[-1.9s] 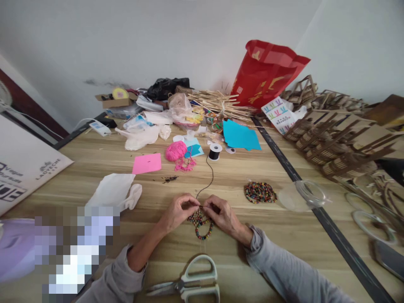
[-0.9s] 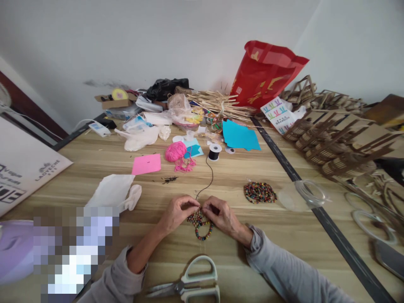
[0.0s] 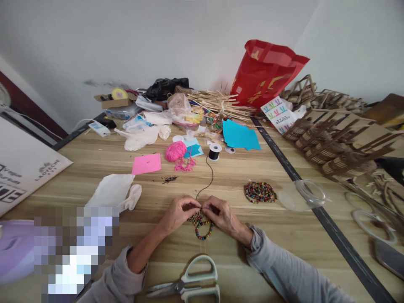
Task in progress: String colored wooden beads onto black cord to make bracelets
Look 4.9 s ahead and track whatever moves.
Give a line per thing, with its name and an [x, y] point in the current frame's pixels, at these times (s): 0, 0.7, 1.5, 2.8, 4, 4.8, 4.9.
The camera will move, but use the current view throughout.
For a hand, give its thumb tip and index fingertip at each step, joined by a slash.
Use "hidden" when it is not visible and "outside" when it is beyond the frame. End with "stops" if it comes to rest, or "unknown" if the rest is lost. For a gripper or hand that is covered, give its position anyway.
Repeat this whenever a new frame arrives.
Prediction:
right hand: [203, 209]/[203, 212] [202, 212]/[202, 213] [204, 205]/[204, 210] [208, 201]/[208, 203] [209, 201]/[208, 204] [206, 205]/[205, 207] [206, 205]/[205, 208]

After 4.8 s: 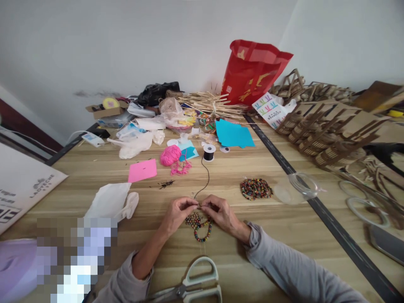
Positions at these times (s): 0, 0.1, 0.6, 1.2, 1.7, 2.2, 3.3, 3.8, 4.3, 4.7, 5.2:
black cord strung with colored wooden beads: [203, 231] [203, 231] [203, 231] [202, 231] [202, 231] [202, 231] [199, 234] [198, 236] [192, 239] [187, 231] [179, 228]
left hand: [198, 207]/[199, 206] [198, 207]/[198, 206] [198, 208]/[198, 206] [197, 210]/[199, 208] [198, 210]/[199, 208] [199, 209]/[198, 210] [204, 217]/[207, 218] [198, 218]/[196, 223] [181, 221]/[181, 223] [162, 223]/[161, 226] [148, 211]/[150, 213]
right hand: [202, 207]/[202, 209] [203, 207]/[202, 210] [203, 207]/[203, 211] [203, 207]/[203, 211] [202, 209]/[201, 212] [202, 209]/[202, 208] [202, 212]/[205, 212] [212, 219]/[210, 220] [214, 224]/[212, 228] [215, 222]/[213, 228] [208, 222]/[207, 225]

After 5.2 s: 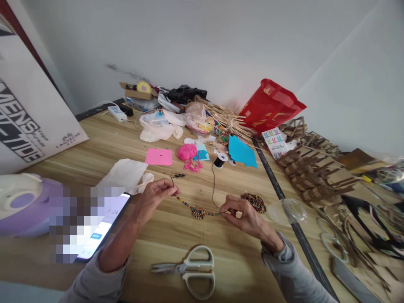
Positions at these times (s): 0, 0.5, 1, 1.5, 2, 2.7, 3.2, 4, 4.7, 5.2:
black cord strung with colored wooden beads: [198, 211] [205, 220] [206, 223] [202, 222] [197, 226] [199, 228] [200, 229] [208, 215] [207, 194] [207, 202]
left hand: [177, 189]/[176, 192] [195, 201]/[190, 204] [221, 218]/[213, 218] [214, 218]/[208, 218] [213, 218]/[208, 218] [215, 218]/[208, 218] [216, 219]/[208, 220] [200, 196]/[196, 199] [184, 181]/[183, 183] [186, 183]/[185, 185]
right hand: [222, 214]/[220, 216] [225, 216]/[223, 219] [215, 216]/[216, 218] [216, 215]/[214, 218] [212, 217]/[210, 217] [212, 215]/[211, 219] [212, 217]/[210, 219] [229, 213]/[225, 217] [235, 203]/[233, 209] [233, 208]/[231, 212]

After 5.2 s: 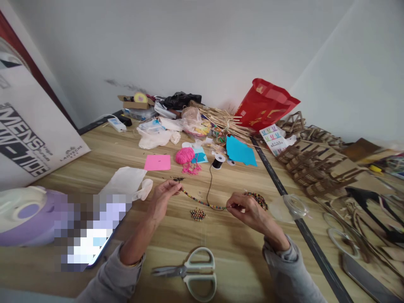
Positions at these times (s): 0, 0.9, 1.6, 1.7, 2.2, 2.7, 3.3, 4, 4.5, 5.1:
black cord strung with colored wooden beads: [203, 204] [195, 226] [193, 228] [193, 227] [192, 229] [192, 231] [195, 227] [202, 218] [208, 229] [208, 229]
left hand: [182, 186]/[181, 188] [206, 215]/[202, 220] [208, 215]/[203, 220] [207, 213]/[205, 221] [209, 219]/[203, 222] [209, 221]/[203, 224] [210, 213]/[203, 218] [206, 208]/[202, 213] [209, 213]/[204, 218] [214, 218]/[208, 222]
right hand: [230, 207]/[228, 212] [205, 218]/[205, 221] [206, 214]/[205, 221] [206, 214]/[206, 222] [208, 215]/[205, 219] [208, 213]/[210, 219] [207, 210]/[206, 205] [208, 221]/[207, 216] [212, 228]/[209, 223] [217, 214]/[217, 213]

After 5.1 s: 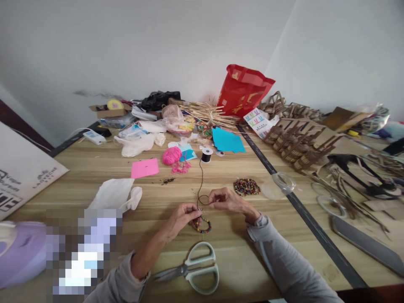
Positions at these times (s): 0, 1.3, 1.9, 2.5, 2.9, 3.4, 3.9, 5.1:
left hand: [206, 212]/[201, 217] [202, 211]/[198, 217] [202, 210]/[197, 216] [201, 208]/[196, 213] [203, 215]/[195, 217] [203, 213]/[194, 216] [203, 213]/[195, 217] [197, 221]/[197, 225]
right hand: [209, 208]/[210, 207] [199, 209]/[198, 213] [197, 209]/[199, 213] [199, 211]/[200, 213] [200, 212]/[200, 214] [200, 212]/[202, 214] [201, 211]/[200, 214] [200, 213]/[202, 219]

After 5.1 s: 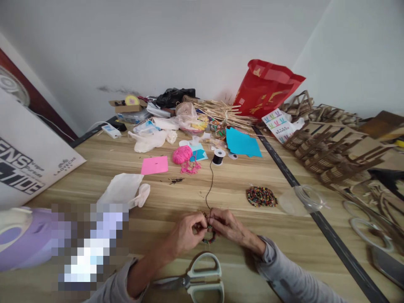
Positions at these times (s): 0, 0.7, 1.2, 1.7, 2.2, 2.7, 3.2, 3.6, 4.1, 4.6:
black cord strung with colored wooden beads: [208, 235] [212, 235] [212, 228] [213, 227] [206, 235] stops
left hand: [203, 229]/[204, 234] [207, 230]/[209, 238] [207, 228]/[210, 234] [209, 230]/[212, 237] [212, 224]/[206, 225] [214, 226]/[207, 229] [213, 226]/[207, 233] [211, 224]/[209, 230] [211, 228]/[210, 229] [214, 229]/[208, 231]
right hand: [208, 221]/[209, 227] [211, 223]/[211, 227] [210, 219]/[212, 223] [212, 220]/[212, 224] [216, 230]/[209, 230] [212, 236]/[210, 237] [215, 235]/[208, 234] [216, 231]/[214, 237] stops

